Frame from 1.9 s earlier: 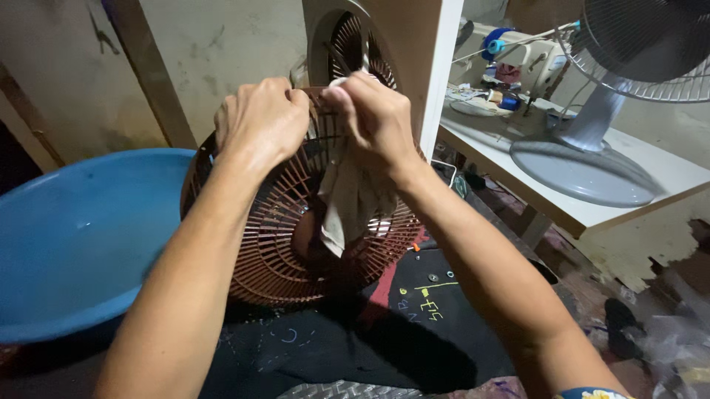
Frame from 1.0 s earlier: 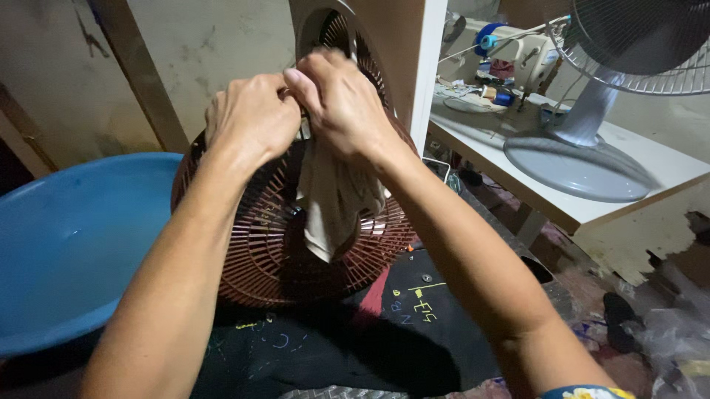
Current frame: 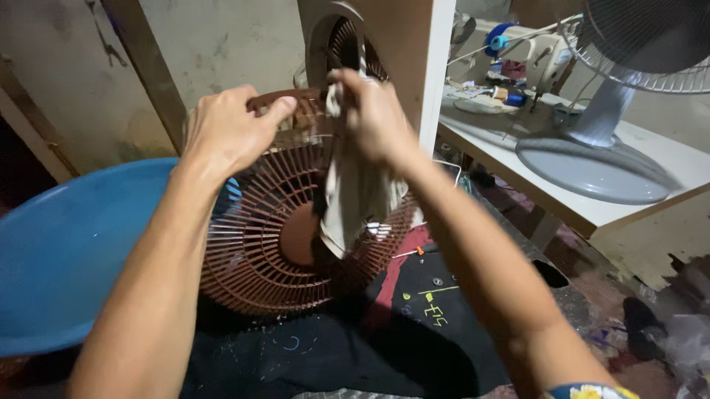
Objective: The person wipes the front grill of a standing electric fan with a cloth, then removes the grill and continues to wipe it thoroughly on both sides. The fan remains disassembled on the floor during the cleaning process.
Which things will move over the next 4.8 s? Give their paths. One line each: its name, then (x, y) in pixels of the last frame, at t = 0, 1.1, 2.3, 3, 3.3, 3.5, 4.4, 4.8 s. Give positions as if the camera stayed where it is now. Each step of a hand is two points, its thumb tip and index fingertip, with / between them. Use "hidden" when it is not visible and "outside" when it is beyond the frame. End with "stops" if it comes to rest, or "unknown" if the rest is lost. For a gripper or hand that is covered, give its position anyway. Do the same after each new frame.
brown plastic fan grill: (300, 205) (293, 206) (281, 220) (297, 214) (303, 206) (302, 211) (307, 209) (331, 231)
white wiping cloth: (355, 183) (340, 208) (340, 190) (322, 190) (328, 227) (318, 223) (414, 252) (445, 310)
left hand: (293, 104)/(262, 116) (272, 98)/(248, 120) (231, 131)/(205, 145) (264, 92)/(263, 111) (259, 100)/(260, 108) (265, 102)/(263, 110) (258, 97)/(244, 135) (229, 136)/(234, 149)
right hand: (358, 107)/(336, 72) (328, 198)/(319, 173) (310, 91)/(301, 81) (310, 111)/(296, 89) (312, 206)/(303, 166) (300, 148)/(298, 108) (452, 207)/(442, 201) (418, 236)/(402, 240)

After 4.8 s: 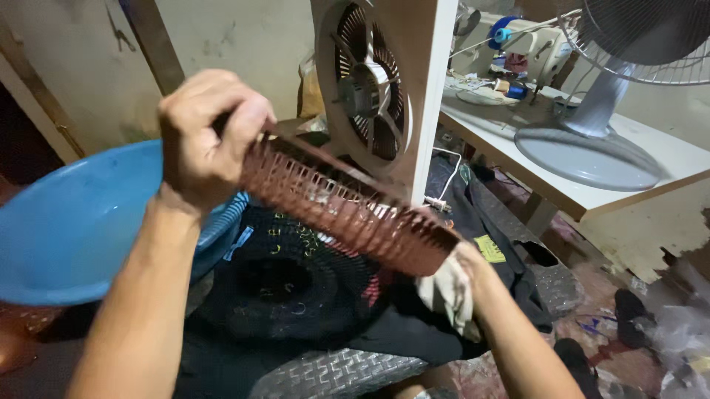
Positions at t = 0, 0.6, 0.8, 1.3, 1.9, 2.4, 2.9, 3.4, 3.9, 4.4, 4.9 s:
brown plastic fan grill: (338, 205) (277, 213) (278, 215) (282, 222) (284, 217) (281, 208) (280, 205) (281, 206) (282, 205) (289, 203) (289, 203)
white wiping cloth: (447, 288) (420, 278) (383, 226) (263, 198) (243, 251) (216, 206) (312, 207) (287, 204) (268, 245) (262, 180) (288, 166)
left hand: (248, 101)/(251, 117) (184, 203)/(188, 159) (189, 203)/(196, 162) (194, 215)/(198, 166) (193, 208)/(197, 168) (197, 209)/(198, 169) (192, 223)/(195, 169) (198, 227)/(199, 175) (201, 228)/(193, 168) (214, 230)/(207, 162) (216, 235)/(209, 163)
right hand: (423, 217)/(407, 222) (394, 225)/(400, 214) (374, 180)/(384, 172) (249, 215)/(253, 174) (246, 290)/(218, 256) (209, 242)/(191, 194) (322, 213)/(311, 187) (292, 217)/(279, 194) (283, 250)/(264, 230) (258, 146)/(264, 129) (295, 139)/(286, 126)

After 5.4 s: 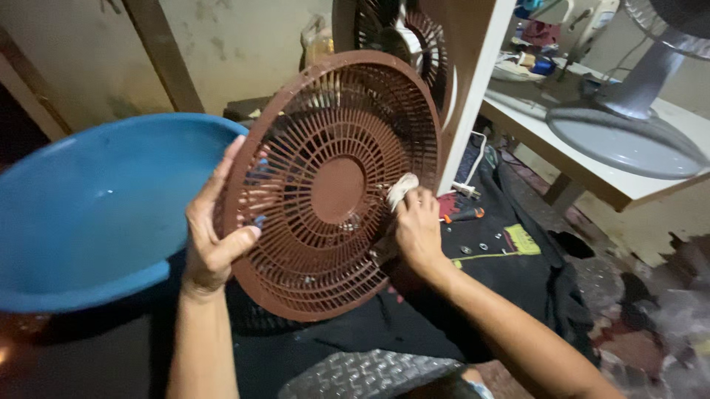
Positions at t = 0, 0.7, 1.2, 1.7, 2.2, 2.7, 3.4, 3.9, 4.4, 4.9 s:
brown plastic fan grill: (333, 186) (339, 183) (338, 183) (340, 187) (359, 195) (339, 200) (295, 230) (318, 230) (304, 202) (305, 220)
white wiping cloth: (399, 202) (359, 210) (295, 274) (244, 149) (374, 102) (384, 101) (354, 141) (282, 159) (352, 108) (346, 134)
left hand: (248, 232)/(237, 142) (248, 230)/(222, 171) (215, 226)/(230, 197) (264, 222)/(259, 196) (270, 214)/(281, 137) (256, 253)/(244, 171) (210, 186)/(255, 108) (224, 186)/(255, 130) (212, 203)/(193, 113) (222, 162)/(272, 85)
right hand: (403, 219)/(400, 198) (356, 209)/(353, 191) (269, 278)/(265, 268) (240, 189)/(224, 163) (321, 49)/(316, 55) (411, 14)/(389, 29) (379, 55)/(370, 51) (286, 71)/(270, 65) (381, 8)/(365, 19) (380, 37)/(371, 48)

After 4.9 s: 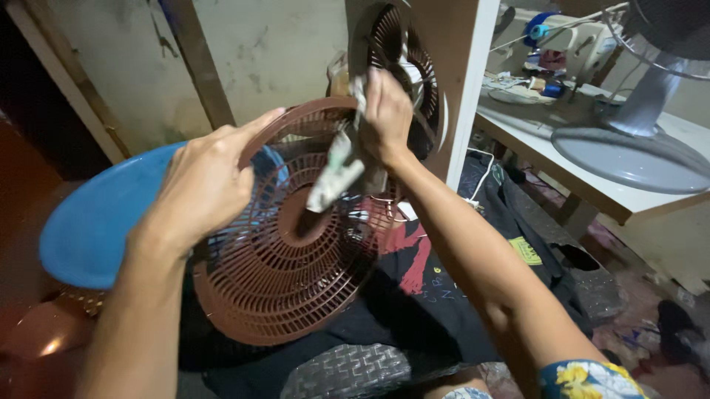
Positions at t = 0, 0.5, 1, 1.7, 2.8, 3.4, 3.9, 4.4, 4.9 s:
brown plastic fan grill: (300, 222) (319, 219) (319, 218) (318, 220) (302, 214) (305, 212) (319, 220) (323, 209) (309, 209)
white wiping cloth: (346, 153) (309, 155) (340, 138) (322, 148) (361, 151) (341, 149) (295, 181) (334, 152) (375, 125)
left hand: (234, 172)/(276, 112) (253, 164)/(289, 117) (250, 167)/(287, 111) (248, 170)/(269, 137) (243, 164)/(272, 109) (248, 169)/(267, 111) (260, 171)/(269, 154) (268, 161)/(283, 119) (260, 192)/(249, 127)
right hand: (374, 71)/(369, 81) (312, 80)/(308, 86) (335, 65)/(327, 61) (308, 87)/(297, 83) (367, 63)/(366, 60) (348, 57)/(342, 63) (291, 95)/(290, 102) (340, 64)/(330, 60) (388, 60)/(378, 74)

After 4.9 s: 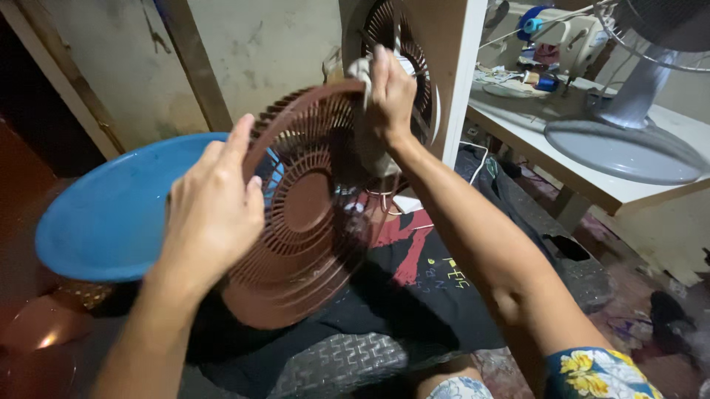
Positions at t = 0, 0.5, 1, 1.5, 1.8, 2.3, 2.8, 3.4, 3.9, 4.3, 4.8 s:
brown plastic fan grill: (305, 202) (323, 217) (328, 217) (335, 215) (330, 217) (343, 213) (321, 198) (312, 216) (320, 213) (337, 205) (315, 204)
white wiping cloth: (372, 116) (338, 149) (320, 165) (367, 124) (356, 145) (334, 144) (388, 113) (378, 128) (350, 139) (333, 151) (384, 125)
left hand: (255, 184)/(243, 118) (271, 137)/(288, 109) (283, 145)/(296, 123) (289, 149)/(316, 96) (281, 154)/(316, 103) (297, 152)/(317, 114) (271, 161)/(274, 101) (257, 152)/(268, 116) (268, 154)/(278, 106) (279, 156)/(287, 133) (245, 176)/(238, 120)
right hand: (384, 50)/(374, 65) (338, 61)/(331, 55) (327, 67)/(325, 75) (379, 61)/(368, 56) (390, 65)/(379, 75) (346, 75)/(342, 80) (404, 43)/(392, 39) (385, 56)/(377, 62) (376, 60)/(366, 57) (329, 66)/(322, 70) (400, 55)/(386, 64)

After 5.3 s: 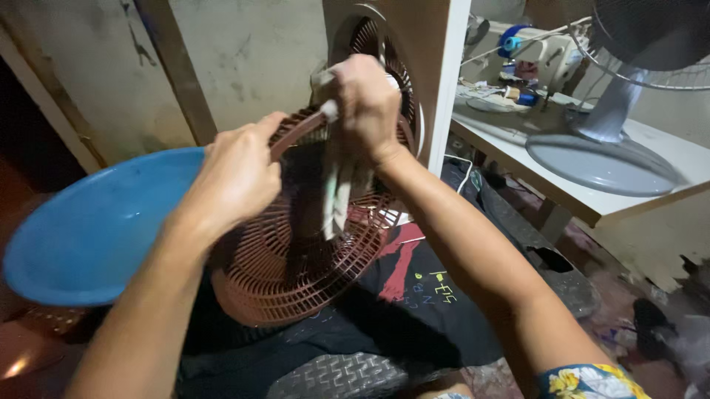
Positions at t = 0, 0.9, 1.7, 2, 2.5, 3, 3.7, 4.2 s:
brown plastic fan grill: (311, 216) (312, 211) (324, 212) (308, 225) (314, 209) (310, 207) (323, 202) (305, 213)
white wiping cloth: (342, 161) (371, 137) (322, 157) (335, 155) (330, 151) (370, 131) (364, 120) (365, 140)
left hand: (265, 162)/(274, 117) (261, 159)/(275, 110) (274, 156)/(280, 131) (254, 183)/(261, 130) (264, 180)/(245, 127) (251, 165)/(267, 122) (257, 173)/(266, 121) (233, 212)/(233, 149)
right hand: (346, 76)/(342, 77) (364, 61)/(361, 71) (334, 79)/(324, 83) (349, 79)/(342, 74) (330, 64)/(326, 65) (383, 71)/(371, 72) (365, 65)/(365, 49) (378, 73)/(363, 83)

